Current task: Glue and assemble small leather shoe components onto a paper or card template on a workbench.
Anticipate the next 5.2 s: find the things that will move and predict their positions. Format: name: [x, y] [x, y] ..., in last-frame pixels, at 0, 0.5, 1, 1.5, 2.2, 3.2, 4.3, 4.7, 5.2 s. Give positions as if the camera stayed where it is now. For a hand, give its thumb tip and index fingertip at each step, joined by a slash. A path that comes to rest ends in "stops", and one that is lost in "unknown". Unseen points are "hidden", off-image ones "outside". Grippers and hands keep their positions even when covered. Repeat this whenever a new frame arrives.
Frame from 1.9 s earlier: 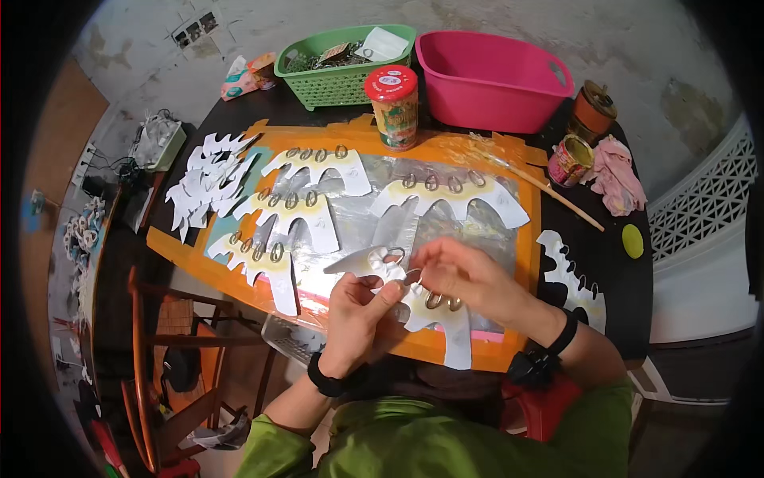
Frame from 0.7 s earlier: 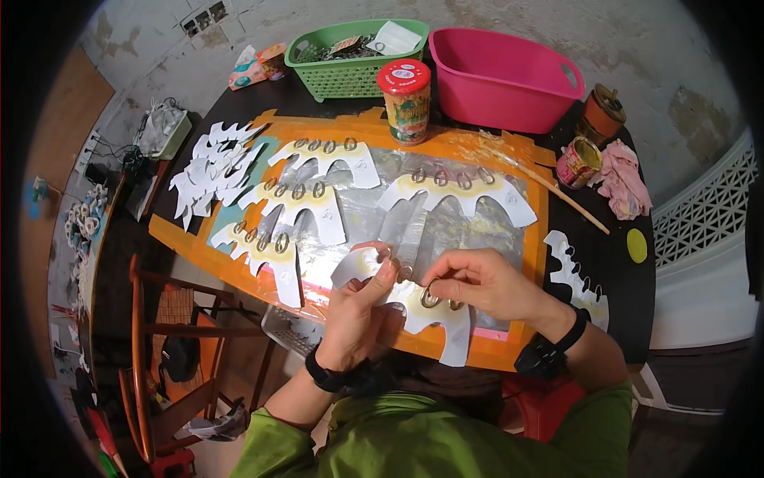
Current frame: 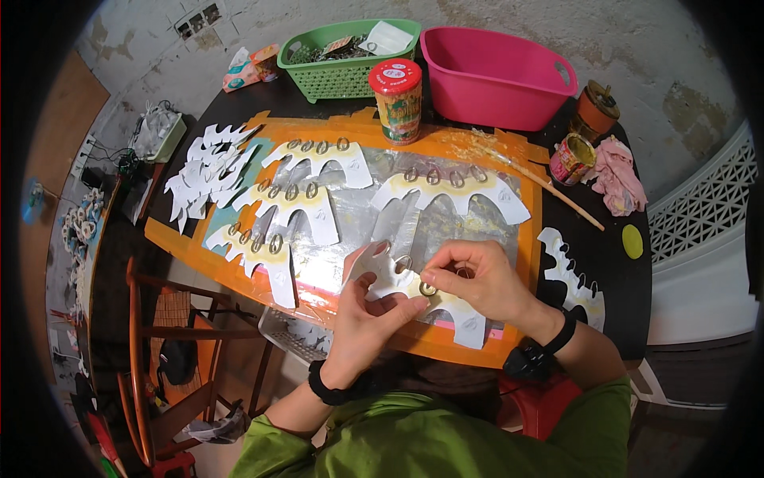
white leather shoe piece with metal rings: [413, 287] [407, 284] [400, 285] [399, 297] [405, 310] [425, 324] [421, 330] stops
left hand: [423, 299]/[379, 275] [417, 293]/[371, 256] [413, 297]/[369, 257] [411, 314]/[356, 267] [412, 322]/[411, 277] [416, 320]/[412, 311] [417, 319]/[408, 310] [415, 320]/[409, 310] [418, 327]/[412, 317]
right hand: [424, 278]/[423, 280] [427, 281]/[415, 275] [422, 283]/[425, 274] [420, 294]/[419, 287] [428, 308]/[430, 302] [435, 308]/[429, 300] [440, 335]/[447, 334] [439, 330]/[434, 321] [446, 343]/[428, 315]

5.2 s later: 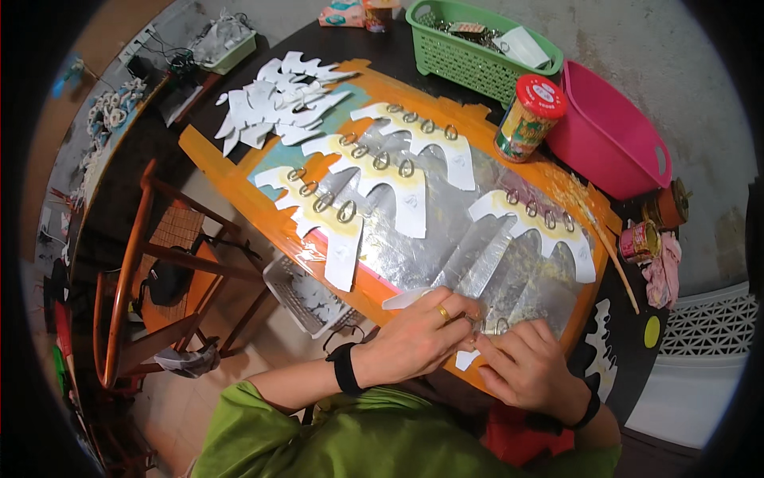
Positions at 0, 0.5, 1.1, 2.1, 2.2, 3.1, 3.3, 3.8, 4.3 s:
white leather shoe piece with metal rings: [467, 353] [461, 332] [466, 345] [462, 351] stops
left hand: [463, 346]/[463, 336] [447, 313]/[471, 277] [450, 343]/[473, 329] [436, 351]/[461, 339] [433, 350]/[458, 339] [449, 349]/[446, 335] [442, 347]/[445, 335] [445, 346]/[447, 327] [438, 379]/[448, 360]
right hand: [484, 370]/[481, 339] [480, 370]/[478, 340] [485, 364]/[478, 338] [474, 388]/[477, 346] [473, 389]/[476, 348] [475, 381]/[479, 349] [477, 376]/[479, 345] [480, 375]/[474, 351] [488, 379]/[485, 358]

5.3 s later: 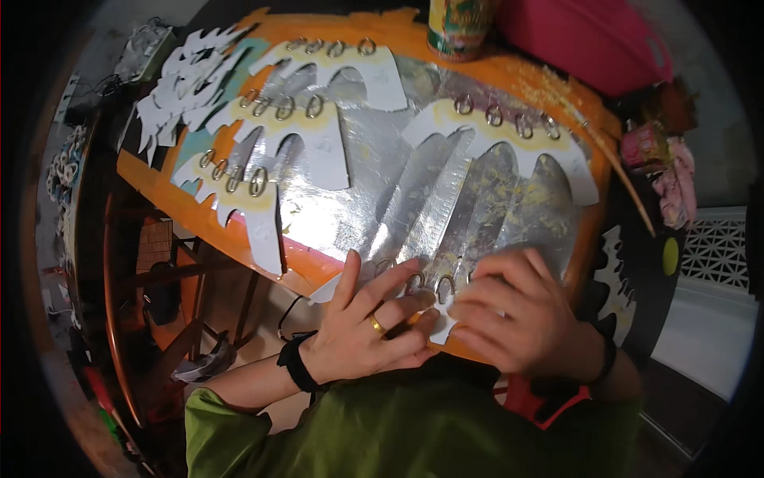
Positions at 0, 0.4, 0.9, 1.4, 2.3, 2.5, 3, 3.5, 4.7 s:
white leather shoe piece with metal rings: [439, 315] [436, 302] [467, 271] [472, 308] [482, 324] [486, 330] [485, 326] [492, 331] [624, 313]
left hand: [428, 341]/[414, 330] [428, 362]/[431, 310] [404, 304]/[311, 241] [463, 279]/[414, 192] [479, 324]/[483, 271] [468, 295]/[462, 239] [477, 301]/[475, 249] [432, 233]/[478, 246] [431, 120]/[435, 92]
right hand: [463, 331]/[470, 316] [457, 305]/[454, 271] [487, 283]/[507, 248] [482, 303]/[500, 266] [494, 311]/[494, 304] [503, 312]/[487, 296] [473, 321]/[483, 306] [494, 332]/[489, 309] [566, 150]/[570, 131]

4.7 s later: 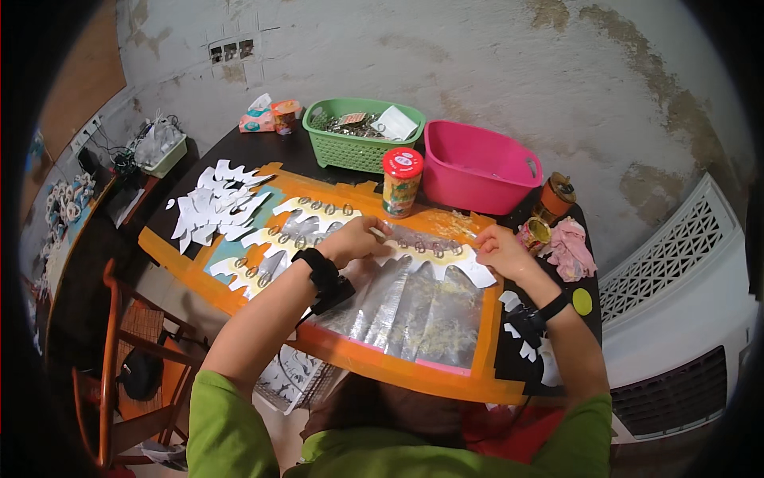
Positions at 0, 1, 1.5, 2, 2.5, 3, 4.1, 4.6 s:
white leather shoe piece with metal rings: [430, 255] [396, 340] [392, 342] [393, 340] [386, 340] [383, 345] [376, 348] [366, 350]
left hand: [384, 255]/[386, 238] [352, 340]/[350, 296] [368, 340]/[348, 290] [376, 342]/[345, 292] [374, 345]/[349, 304] [371, 360]/[370, 314] [370, 359]/[369, 350] [367, 359]/[366, 349]
right hand: [473, 260]/[476, 247] [375, 330]/[373, 325] [374, 327]/[375, 323] [381, 327]/[384, 323] [382, 333]/[378, 327] [377, 345]/[380, 340] [389, 347]/[384, 334] [388, 357]/[386, 353]

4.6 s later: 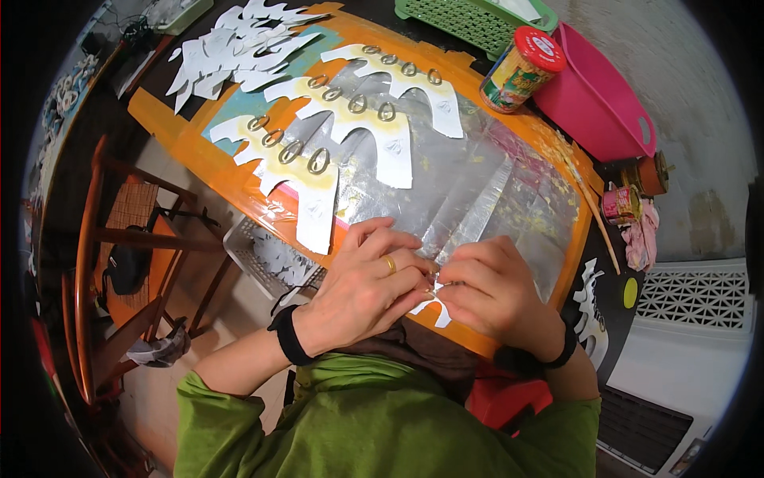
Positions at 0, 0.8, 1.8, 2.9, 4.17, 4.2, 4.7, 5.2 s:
white leather shoe piece with metal rings: [439, 301] [437, 302] [420, 299] [436, 290] [437, 300] [438, 300] [431, 301] [444, 297]
left hand: [420, 296]/[423, 284] [424, 299]/[421, 291] [398, 287]/[427, 279] [397, 293]/[394, 284] [396, 341]/[404, 320] [397, 342]/[404, 320] [407, 318]/[404, 309] [403, 321]/[416, 306]
right hand: [448, 300]/[450, 297] [448, 318]/[455, 320] [444, 321]/[438, 298] [438, 324]/[438, 313] [451, 328]/[451, 314] [451, 327]/[452, 315] [448, 324]/[453, 314] [455, 292]/[454, 276]

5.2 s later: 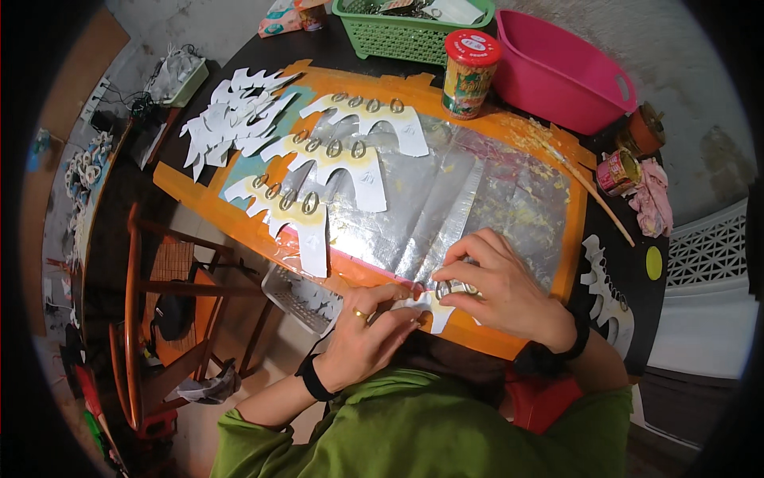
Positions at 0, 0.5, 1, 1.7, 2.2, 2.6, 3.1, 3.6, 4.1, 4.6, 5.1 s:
white leather shoe piece with metal rings: [442, 302] [458, 292] [462, 294] [451, 290] [443, 295] [438, 297] [433, 309] [433, 312] stops
left hand: [410, 330]/[415, 313] [402, 312]/[414, 238] [447, 293]/[417, 237] [441, 286]/[398, 233] [430, 289]/[396, 246] [407, 299]/[381, 243] [415, 312]/[421, 275] [415, 305]/[414, 297] [409, 310]/[410, 301] [410, 311]/[409, 305] [411, 312]/[415, 306]
right hand: [452, 296]/[446, 280] [457, 280]/[467, 270] [452, 276]/[466, 269] [450, 271]/[447, 266] [442, 273]/[440, 265] [441, 286]/[438, 277] [433, 297]/[429, 290] [439, 306]/[439, 295] [436, 312]/[442, 309] [436, 305]/[434, 296] [444, 331]/[446, 335]

